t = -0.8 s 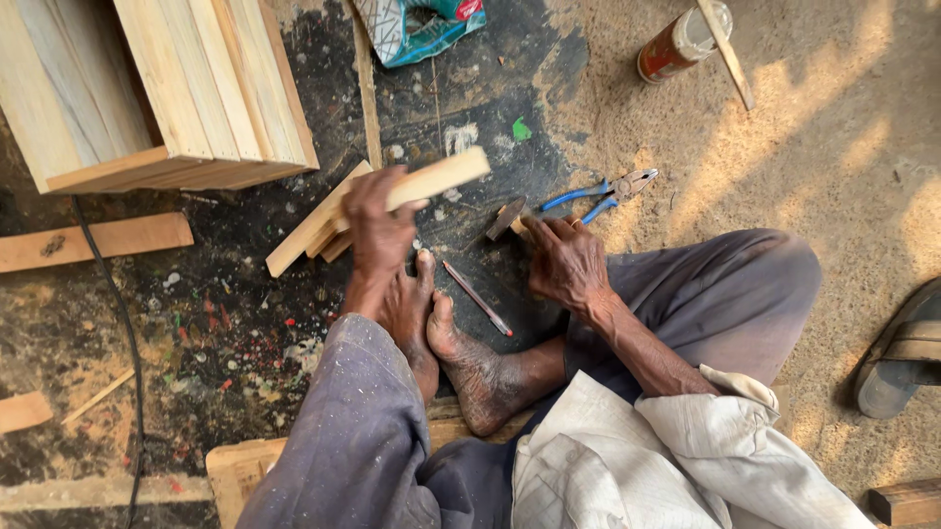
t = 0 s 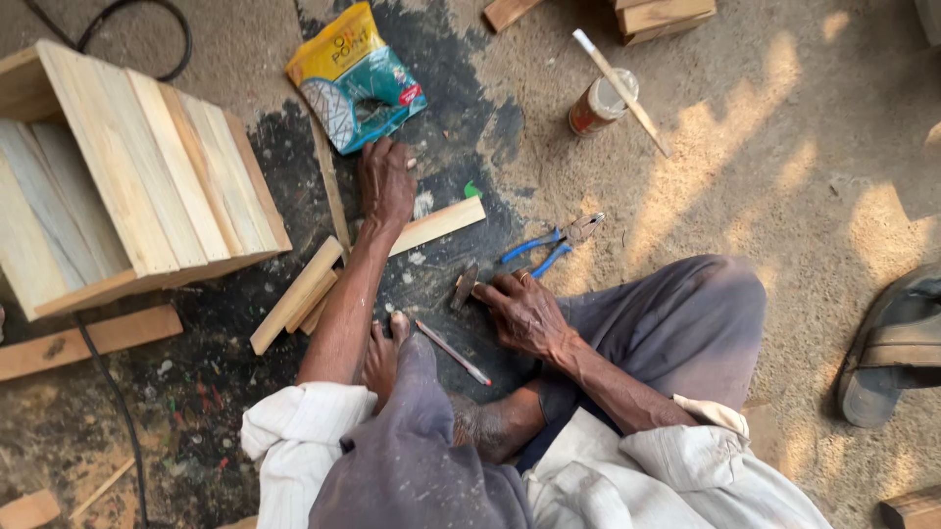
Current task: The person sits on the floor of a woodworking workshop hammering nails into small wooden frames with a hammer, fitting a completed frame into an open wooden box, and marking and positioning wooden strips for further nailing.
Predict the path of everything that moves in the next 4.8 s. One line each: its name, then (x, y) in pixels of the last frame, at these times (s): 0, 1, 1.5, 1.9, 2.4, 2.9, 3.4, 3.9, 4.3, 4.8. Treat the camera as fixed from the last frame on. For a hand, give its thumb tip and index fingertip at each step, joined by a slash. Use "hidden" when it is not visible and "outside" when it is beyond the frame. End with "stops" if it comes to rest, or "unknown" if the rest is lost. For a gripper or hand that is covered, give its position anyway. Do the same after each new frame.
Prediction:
hammer with wooden handle: (478, 292) (479, 298) (481, 299) (521, 325) (548, 228) (514, 225) (506, 221) (525, 218) (511, 221) (503, 229)
left hand: (402, 172)/(403, 149) (390, 166)/(391, 149) (457, 208)/(465, 200) (473, 210)/(477, 203) (474, 213)/(477, 205) (475, 213)/(468, 192) (474, 215)/(467, 193) (476, 215)/(470, 194) stops
right hand: (495, 311)/(475, 288) (493, 311)/(476, 290) (508, 340)/(491, 300) (530, 350)/(528, 305) (540, 270)/(561, 218) (538, 256)/(534, 225) (535, 256)/(525, 230) (542, 250)/(544, 223) (531, 255)/(529, 229) (536, 258)/(521, 233)

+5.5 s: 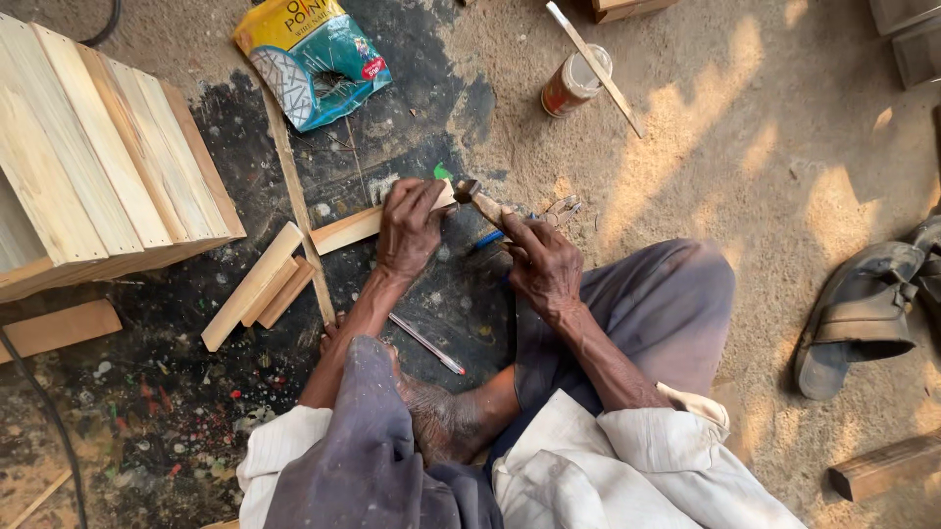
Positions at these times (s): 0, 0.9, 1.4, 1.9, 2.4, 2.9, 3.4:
pale wooden strip: (376, 220) (411, 198) stops
hammer with wooden handle: (488, 209) (439, 264) (442, 260) (442, 256) stops
left hand: (435, 203)/(439, 187) (349, 147)/(350, 142) (327, 150)/(321, 137) (329, 171)/(317, 155) (337, 234)/(335, 223) stops
right hand: (513, 245)/(504, 215) (477, 296)/(458, 260) (471, 289)/(460, 255) (468, 287)/(460, 253) stops

